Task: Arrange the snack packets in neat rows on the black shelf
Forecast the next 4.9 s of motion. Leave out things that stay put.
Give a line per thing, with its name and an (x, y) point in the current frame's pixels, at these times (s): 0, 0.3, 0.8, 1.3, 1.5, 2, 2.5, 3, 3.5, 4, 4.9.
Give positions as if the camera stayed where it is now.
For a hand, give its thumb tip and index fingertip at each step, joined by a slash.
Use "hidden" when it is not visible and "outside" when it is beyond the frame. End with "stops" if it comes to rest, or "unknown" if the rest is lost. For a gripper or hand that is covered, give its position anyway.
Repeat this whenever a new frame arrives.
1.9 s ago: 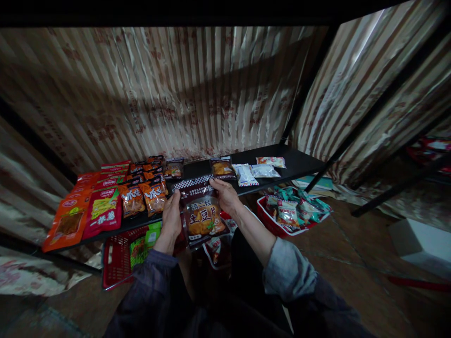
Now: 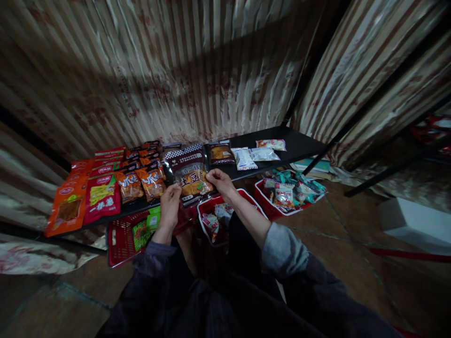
dark brown potato slice packet: (189, 175) (189, 176) (187, 176) (191, 172) (191, 172) (189, 172) (190, 171) (189, 176) (188, 175) (189, 173) (176, 179)
right hand: (205, 175)/(210, 178) (205, 176)/(208, 179) (206, 177)/(204, 178) (208, 169)/(210, 173) (209, 168)/(211, 172) (208, 184)/(209, 179) (209, 183)/(209, 179) (210, 189)/(209, 182) (211, 187)/(208, 181) (212, 181)/(210, 177) (193, 215)/(184, 200)

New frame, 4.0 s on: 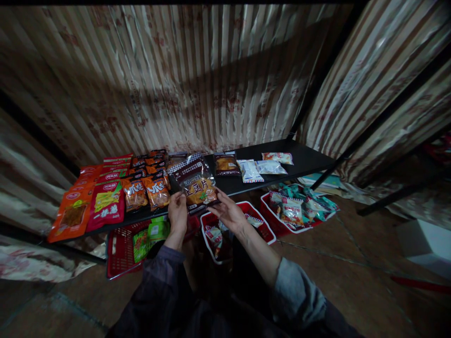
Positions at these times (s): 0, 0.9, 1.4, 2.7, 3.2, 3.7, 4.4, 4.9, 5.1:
dark brown potato slice packet: (194, 184) (182, 191) (192, 204) (198, 202) (195, 193) (190, 189) (192, 188) (196, 185) (198, 180)
left hand: (184, 194)/(183, 195) (180, 196)/(182, 193) (185, 205)/(188, 201) (186, 204)/(184, 197) (190, 209)/(182, 194) stops
right hand: (218, 194)/(216, 189) (197, 229)/(188, 212) (206, 195)/(208, 194) (210, 193)/(215, 193) (211, 189)/(213, 187) (209, 207)/(208, 196) (210, 206)/(209, 190) (203, 202)/(203, 187) (204, 199)/(203, 186)

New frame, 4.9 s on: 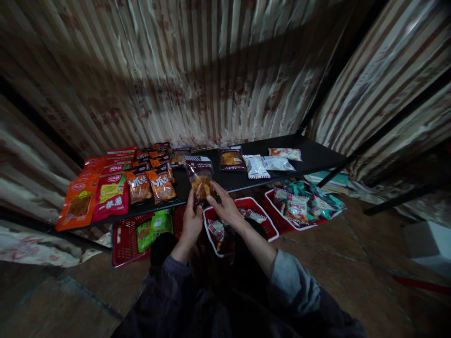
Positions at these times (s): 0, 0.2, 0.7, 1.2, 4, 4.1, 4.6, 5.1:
dark brown potato slice packet: (201, 179) (204, 174) (210, 181) (206, 183) (190, 169) (190, 171) (191, 162) (186, 160)
right hand: (208, 197)/(209, 182) (210, 194)/(209, 181) (218, 187)/(215, 187) (216, 188)/(214, 188) unknown

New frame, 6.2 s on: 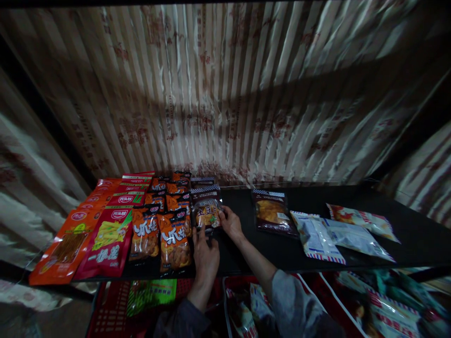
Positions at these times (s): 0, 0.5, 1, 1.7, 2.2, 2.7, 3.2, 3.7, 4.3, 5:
right hand: (221, 212)/(220, 208) (221, 215)/(219, 209) (218, 205)/(221, 193) (206, 197)/(206, 189) (205, 197)/(205, 190) (198, 194)/(197, 187) (199, 189)/(197, 188) (198, 194)/(194, 194) (187, 201)/(187, 194) unknown

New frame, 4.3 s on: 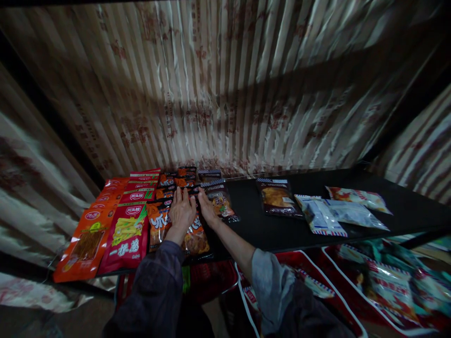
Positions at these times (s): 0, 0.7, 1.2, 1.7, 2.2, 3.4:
left hand: (192, 198)/(186, 189) (191, 198)/(187, 192) (192, 198)/(188, 191) (192, 216)/(184, 203) (187, 214)/(179, 202) (185, 202)/(179, 195)

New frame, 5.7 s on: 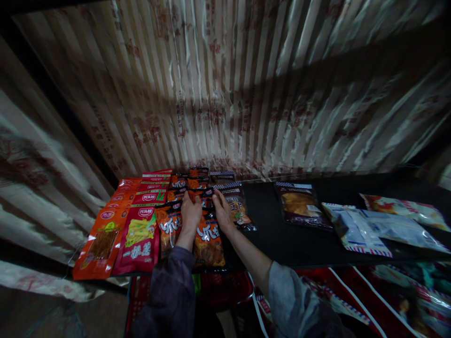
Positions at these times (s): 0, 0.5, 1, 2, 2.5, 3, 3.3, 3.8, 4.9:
dark brown potato slice packet: (302, 205) (302, 205) (302, 205) (302, 205) (302, 205) (294, 214) (298, 232) (290, 232) (320, 300)
left hand: (197, 197)/(190, 190) (175, 223)/(164, 212) (170, 217)/(159, 208) (253, 274)/(253, 259) (299, 273)/(299, 260) (295, 244)/(285, 233) outside (298, 297)/(299, 296) outside/(295, 312)
right hand: (214, 195)/(214, 189) (222, 207)/(219, 199) (208, 213)/(204, 199) (259, 240)/(252, 229) (313, 248)/(304, 232) (302, 258)/(296, 244) (306, 277)/(301, 250) (312, 280)/(297, 271) (389, 309)/(355, 289)

